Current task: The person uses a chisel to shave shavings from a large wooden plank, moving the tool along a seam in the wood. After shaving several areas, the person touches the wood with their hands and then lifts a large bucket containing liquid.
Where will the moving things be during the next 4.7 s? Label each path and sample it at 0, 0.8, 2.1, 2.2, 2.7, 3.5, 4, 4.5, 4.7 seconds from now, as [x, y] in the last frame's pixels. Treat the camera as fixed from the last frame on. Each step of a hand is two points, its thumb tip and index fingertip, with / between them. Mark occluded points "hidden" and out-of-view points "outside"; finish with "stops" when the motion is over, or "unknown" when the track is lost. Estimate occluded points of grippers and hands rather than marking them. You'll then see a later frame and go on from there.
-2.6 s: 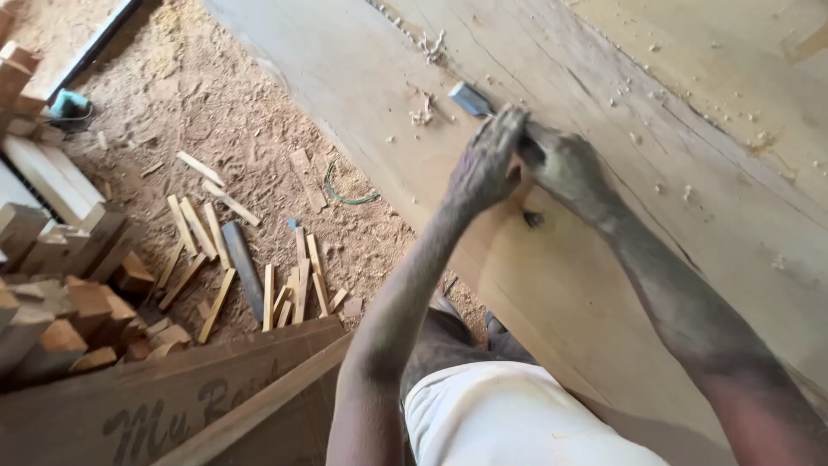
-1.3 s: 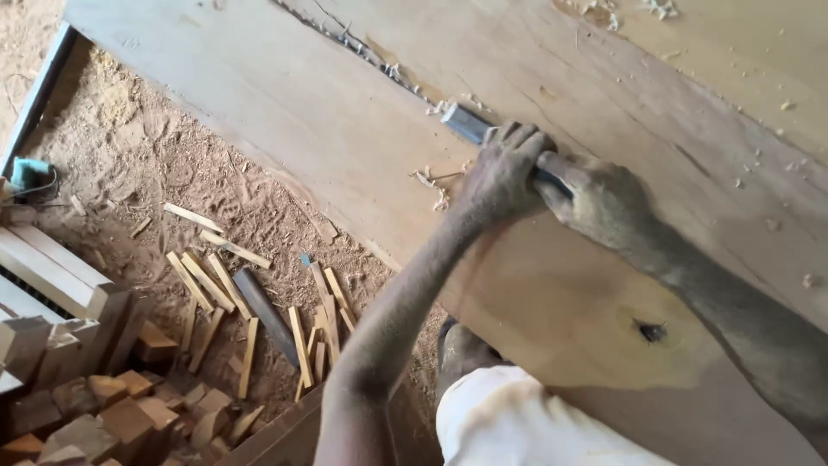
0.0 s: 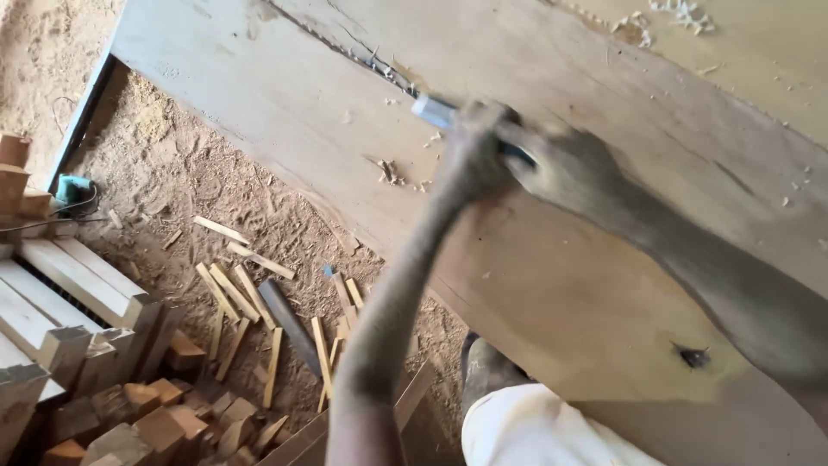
metal chisel with dark handle: [479, 135] [539, 194] [467, 138] [512, 177] [513, 178] [610, 221] [610, 231] [610, 209] [603, 213]
left hand: [521, 154]/[515, 130] [580, 229]/[586, 185] [514, 158]/[505, 140] [549, 188]/[540, 161] [549, 198]/[547, 157] [651, 254]/[669, 218] [643, 242]/[655, 215] [649, 241]/[660, 212] [637, 237]/[652, 206]
right hand: [511, 163]/[501, 130] [574, 223]/[573, 203] [503, 169]/[494, 140] [539, 200]/[523, 161] [539, 201]/[528, 170] [650, 263]/[657, 238] [644, 259]/[645, 236] [651, 252]/[654, 230] [644, 252]/[641, 226]

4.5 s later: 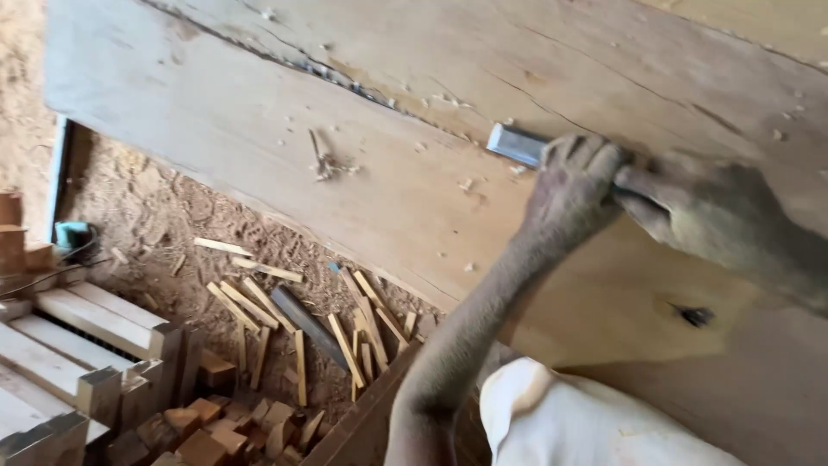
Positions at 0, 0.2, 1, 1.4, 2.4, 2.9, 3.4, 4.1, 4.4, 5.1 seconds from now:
metal chisel with dark handle: [576, 170] [567, 176] [571, 181] [561, 158] [478, 112] [494, 118] [462, 97] [493, 132] [426, 100] [408, 89]
left hand: [620, 198]/[625, 165] [607, 195]/[615, 160] [608, 177]/[609, 155] [599, 168]/[596, 140] [535, 144]/[523, 106] [541, 139]/[532, 100] [519, 124]/[514, 97] [524, 153]/[520, 119] [485, 119]/[469, 89] [476, 112]/[464, 75]
right hand: [624, 208]/[624, 185] [615, 210]/[609, 182] [612, 198]/[601, 173] [598, 185]/[587, 160] [528, 145]/[521, 117] [533, 146]/[521, 118] [515, 137]/[510, 109] [523, 159]/[513, 129] [468, 122]/[455, 94] [473, 125]/[459, 87]

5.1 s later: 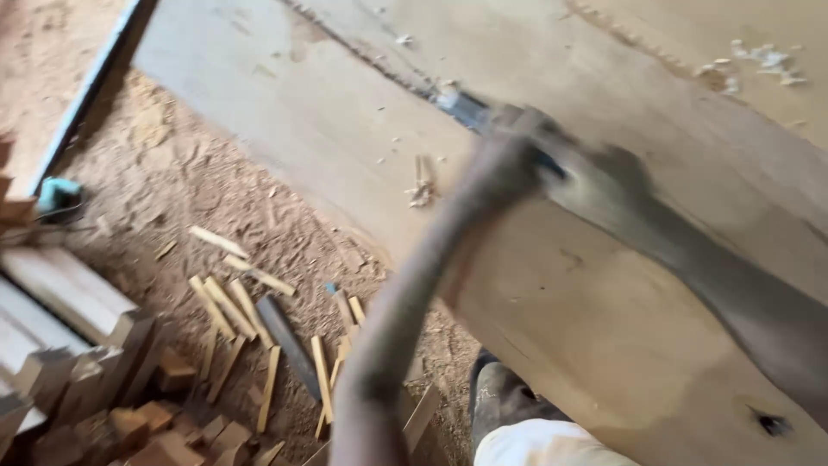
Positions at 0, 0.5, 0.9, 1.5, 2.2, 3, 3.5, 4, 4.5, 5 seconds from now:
metal chisel with dark handle: [502, 136] [527, 167] [538, 168] [507, 125] [505, 141] [473, 116] [464, 98] [473, 114] [469, 142] [471, 125]
left hand: [563, 174]/[563, 138] [568, 199]/[572, 165] [568, 198]/[581, 162] [538, 153]/[551, 124] [546, 163]/[552, 138] [520, 145]/[514, 114] [499, 133]/[499, 96] [515, 144]/[514, 112] [504, 164]/[506, 136] [499, 154]/[507, 119]
right hand: [556, 184]/[552, 146] [566, 198]/[564, 172] [570, 200]/[572, 177] [543, 170]/[544, 139] [522, 166]/[522, 133] [509, 142]/[508, 116] [495, 127]/[493, 100] [505, 138]/[501, 117] [502, 172]/[494, 144] [503, 153]/[499, 133]

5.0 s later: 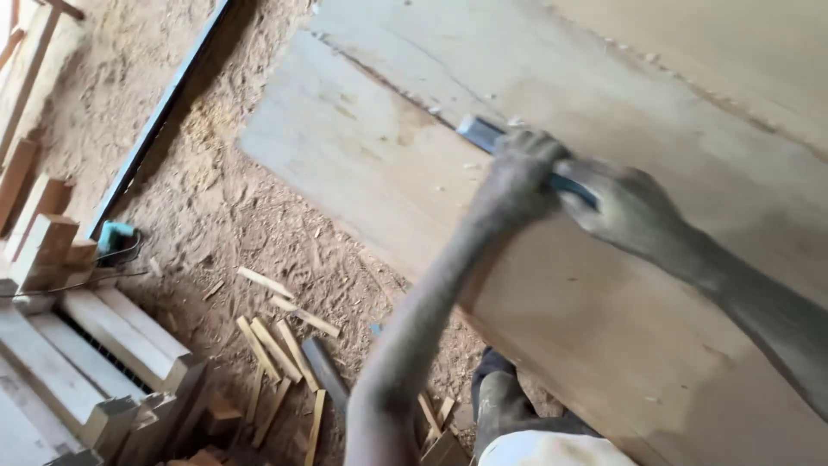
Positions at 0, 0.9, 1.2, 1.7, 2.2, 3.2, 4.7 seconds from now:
metal chisel with dark handle: [529, 163] [501, 158] [463, 125] [491, 153] [471, 124] [458, 101] [430, 114]
left hand: [557, 190]/[567, 157] [529, 186]/[535, 154] [502, 146]/[498, 116] [524, 173]/[528, 135] [510, 148]/[506, 114] [501, 128]/[489, 96] [465, 129]/[456, 99]
right hand: [564, 192]/[560, 172] [526, 184]/[525, 164] [498, 150]/[493, 128] [519, 174]/[515, 150] [504, 157]/[502, 133] [494, 132]/[486, 100] [453, 127]/[441, 99]

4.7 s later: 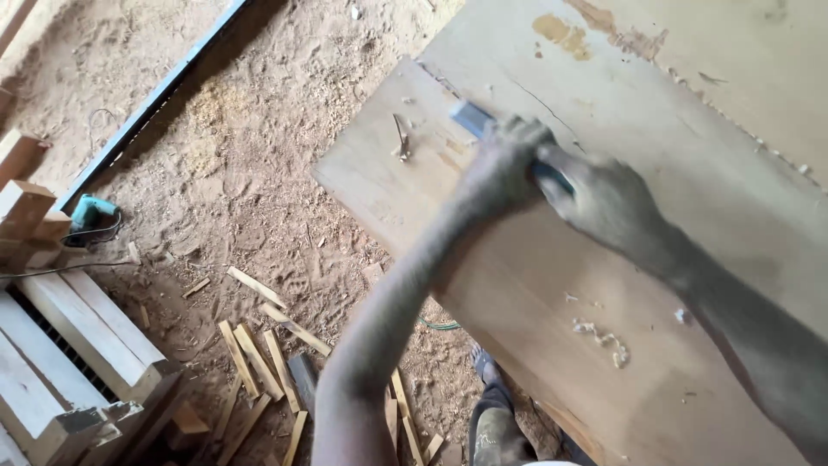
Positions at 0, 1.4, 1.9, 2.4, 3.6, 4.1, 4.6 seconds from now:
metal chisel with dark handle: [512, 149] [588, 188] [556, 155] [551, 162] [542, 151] [575, 172] [567, 162]
left hand: [541, 169]/[541, 139] [611, 214]/[626, 183] [586, 203]/[596, 165] [576, 201]/[592, 164] [575, 189]/[584, 156] [605, 206]/[625, 172] [592, 197]/[606, 161]
right hand: [539, 168]/[531, 138] [612, 225]/[617, 201] [593, 189]/[593, 164] [580, 201]/[587, 172] [573, 199]/[578, 170] [596, 198]/[594, 171] [595, 208]/[594, 179]

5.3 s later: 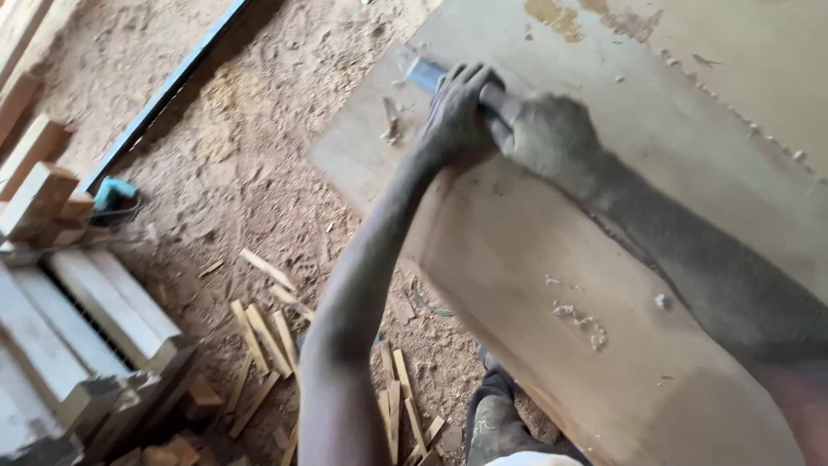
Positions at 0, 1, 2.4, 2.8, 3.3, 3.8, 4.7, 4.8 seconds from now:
metal chisel with dark handle: [464, 101] [475, 151] [520, 223] [509, 153] [501, 124] [594, 259] [701, 314] [732, 381]
left hand: [508, 130]/[504, 105] [513, 176]/[516, 155] [543, 234]/[546, 212] [535, 172]/[541, 150] [523, 136]/[522, 109] [612, 286]/[634, 265] [720, 344]/[757, 323] [748, 426]/[784, 398]
right hand: [497, 129]/[493, 100] [508, 181]/[501, 149] [546, 256]/[545, 229] [532, 186]/[534, 157] [520, 141]/[517, 114] [618, 301]/[622, 280] [732, 371]/[742, 338] [748, 442]/[764, 422]

